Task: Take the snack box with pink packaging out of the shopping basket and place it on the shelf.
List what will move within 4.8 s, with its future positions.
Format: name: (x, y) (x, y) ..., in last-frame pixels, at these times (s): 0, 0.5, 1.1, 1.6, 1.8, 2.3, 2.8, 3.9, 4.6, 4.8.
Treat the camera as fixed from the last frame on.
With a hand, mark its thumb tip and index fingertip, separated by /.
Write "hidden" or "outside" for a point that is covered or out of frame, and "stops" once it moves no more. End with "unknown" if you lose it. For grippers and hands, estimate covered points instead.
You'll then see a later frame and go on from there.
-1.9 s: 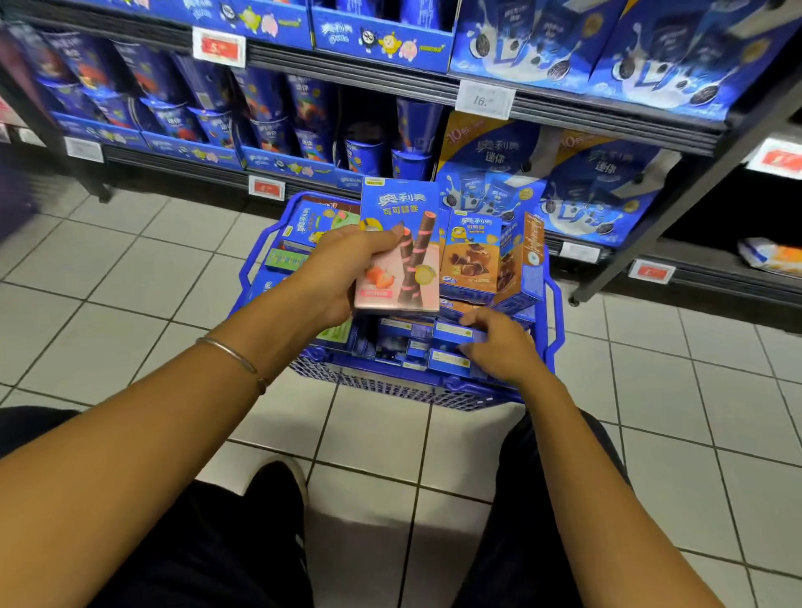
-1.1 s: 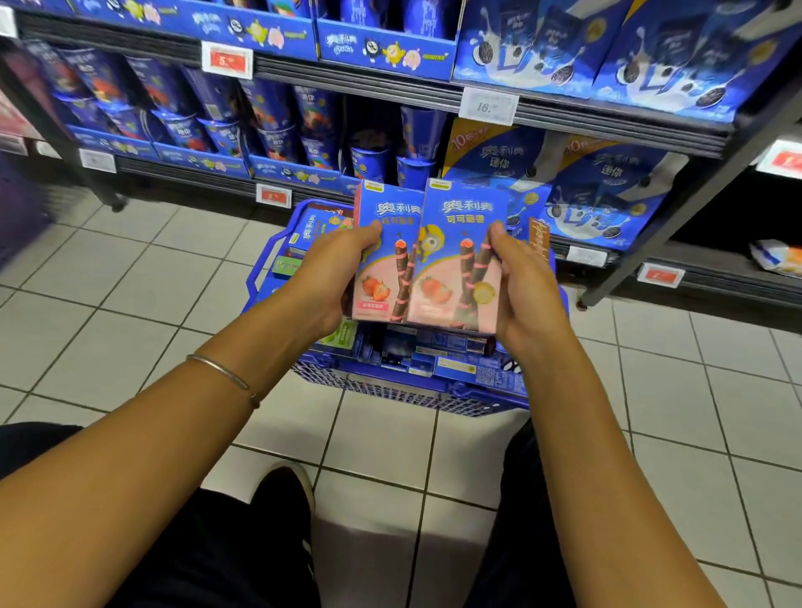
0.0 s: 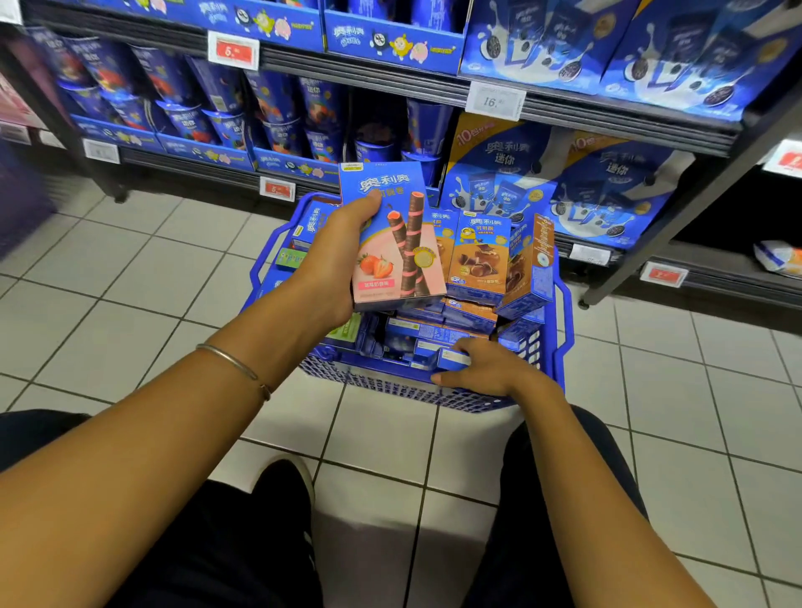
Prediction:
pink and blue strawberry wafer roll box: (392, 233) (387, 231) (380, 286) hidden hidden hidden hidden hidden hidden hidden
pink and blue strawberry wafer roll box: (454, 360) (494, 275) (432, 251) (426, 243) (421, 217) (424, 228) (418, 221) (386, 208) (358, 190) hidden
pink and blue strawberry wafer roll box: hidden hidden hidden hidden hidden hidden hidden (492, 215) (405, 165) (376, 20)
left hand: (379, 200)/(399, 213) (371, 184)/(397, 210) (382, 187)/(422, 250) (424, 206)/(449, 230) (419, 189)/(416, 205) (407, 194)/(421, 204) (400, 186)/(438, 196) (379, 171)/(378, 184) (355, 117)/(377, 168) outside/(349, 66)
right hand: (431, 376)/(452, 360) (527, 220)/(504, 231) (455, 219)/(449, 238) (466, 214)/(442, 219) (486, 232)/(429, 233) (438, 307)/(439, 328) (411, 359)/(429, 369) (541, 178)/(511, 191) (425, 159)/(424, 167) (409, 14)/(389, 27)

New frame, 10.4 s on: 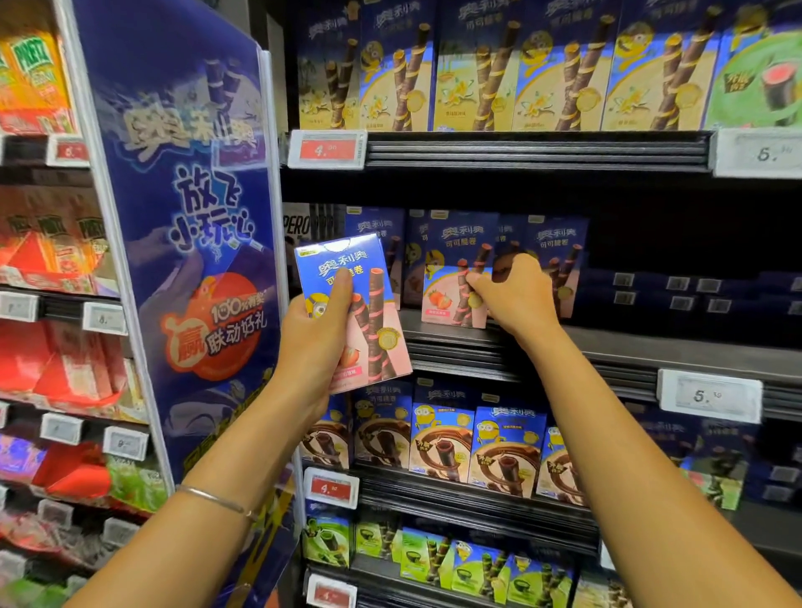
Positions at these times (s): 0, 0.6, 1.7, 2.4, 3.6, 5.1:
pink and blue strawberry wafer roll box: hidden hidden hidden (393, 288) (422, 281) (562, 271)
pink and blue strawberry wafer roll box: (357, 311) (363, 311) (387, 304) (520, 257) (493, 267) (493, 267)
pink and blue strawberry wafer roll box: (459, 268) (442, 264) (434, 261) stops
pink and blue strawberry wafer roll box: (376, 228) (376, 228) (376, 228) (376, 228) (376, 228) (376, 252)
left hand: (347, 270)/(357, 302) (350, 268)/(355, 302) (376, 261)/(391, 281) (385, 276)/(374, 287) (412, 269)/(400, 268) (416, 271)/(333, 243)
right hand: (472, 272)/(494, 278) (468, 274)/(480, 278) (421, 272)/(430, 283) (532, 268)/(542, 268) (516, 244)/(532, 246) (595, 288)/(606, 280)

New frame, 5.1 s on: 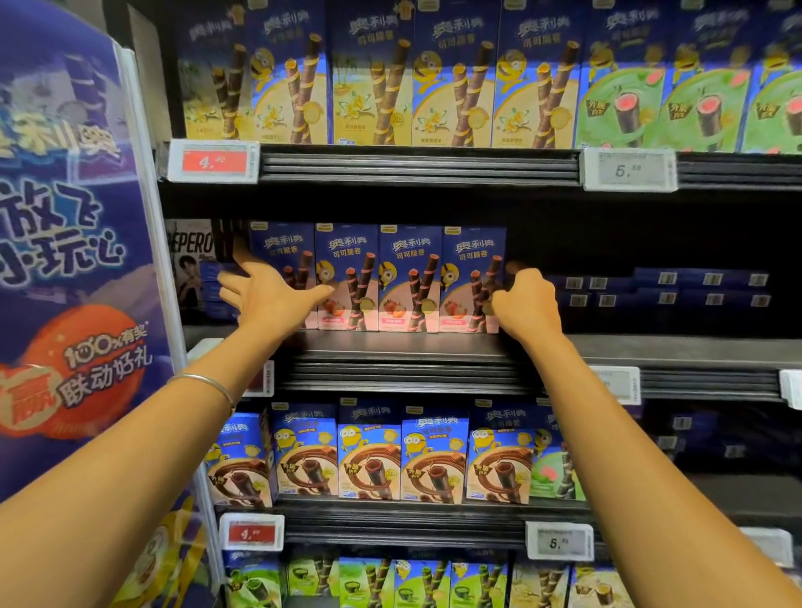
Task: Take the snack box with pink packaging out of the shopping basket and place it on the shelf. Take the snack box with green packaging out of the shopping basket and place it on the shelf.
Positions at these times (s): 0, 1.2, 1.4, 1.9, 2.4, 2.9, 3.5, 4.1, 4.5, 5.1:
left hand: (332, 287)/(238, 262) (331, 293)/(240, 263) (330, 293)/(241, 264) (329, 295)/(250, 274) (332, 271)/(262, 257) (445, 419)/(437, 401) outside outside outside outside
right hand: (503, 293)/(512, 285) (455, 289)/(479, 293) (436, 295)/(484, 282) (444, 297)/(479, 292) (465, 299)/(499, 285) (631, 411)/(603, 392) outside outside outside outside

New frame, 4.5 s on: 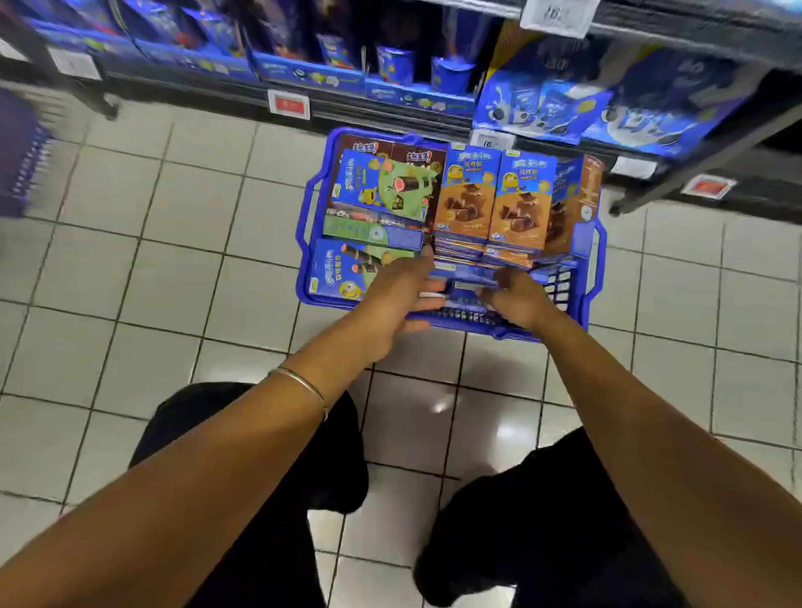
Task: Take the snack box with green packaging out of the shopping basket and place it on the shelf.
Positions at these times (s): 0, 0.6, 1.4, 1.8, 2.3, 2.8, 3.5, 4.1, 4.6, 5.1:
pink and blue strawberry wafer roll box: hidden hidden (463, 258) (431, 255) (425, 265) (431, 269) (415, 253) (394, 262) hidden hidden
pink and blue strawberry wafer roll box: hidden hidden hidden hidden hidden (473, 283) (502, 239) (439, 246) (420, 239) (415, 243)
left hand: (427, 248)/(441, 266) (462, 243)/(470, 262) (450, 253)/(439, 239) (420, 247)/(417, 254) (413, 252)/(410, 259) (420, 255)/(416, 265) (404, 237)/(410, 245) (391, 229)/(415, 240) (417, 233)/(414, 230) (410, 232)/(420, 234)
right hand: (481, 297)/(488, 296) (501, 302)/(513, 289) (485, 281)/(471, 287) (481, 299)/(487, 291) (481, 301)/(486, 273) (475, 296)/(484, 281) (551, 255)/(528, 254) (483, 266)/(466, 268) (488, 256)/(470, 267) (463, 306)/(461, 298)

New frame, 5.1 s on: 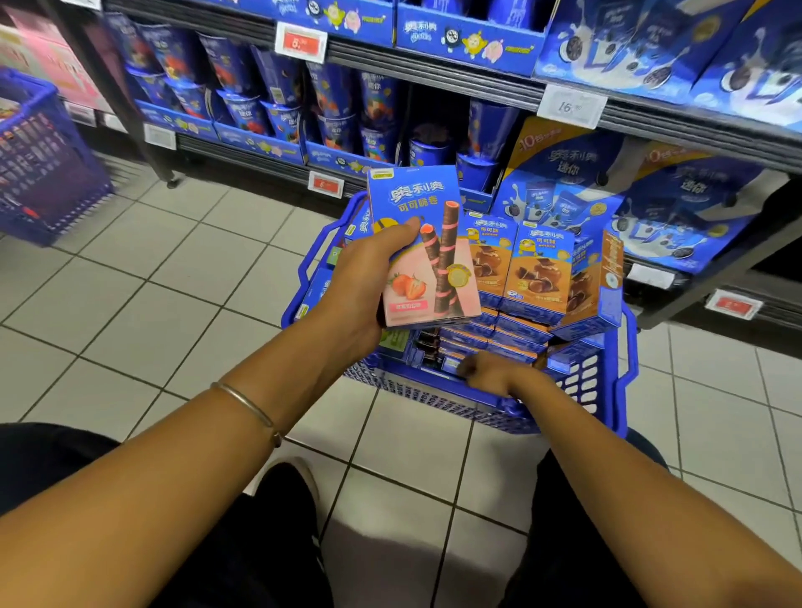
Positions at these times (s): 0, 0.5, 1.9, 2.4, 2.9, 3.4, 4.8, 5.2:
pink and blue strawberry wafer roll box: (425, 246) (421, 242) (423, 272) (410, 241) hidden hidden hidden hidden
pink and blue strawberry wafer roll box: hidden hidden (503, 265) (468, 276) (451, 266) (446, 263) stops
left hand: (422, 230)/(432, 237) (416, 231)/(425, 239) (416, 214)/(451, 257) (467, 243)/(460, 260) (444, 241)/(471, 266) (438, 239)/(462, 264) (435, 234)/(464, 257) (438, 232)/(465, 255)
right hand: (471, 383)/(468, 378) (437, 381)/(440, 377) (544, 234)/(533, 218) (502, 248)/(499, 230) (488, 367)/(503, 386) (479, 387)/(485, 374) (440, 380)/(441, 365) (471, 347)/(464, 352)

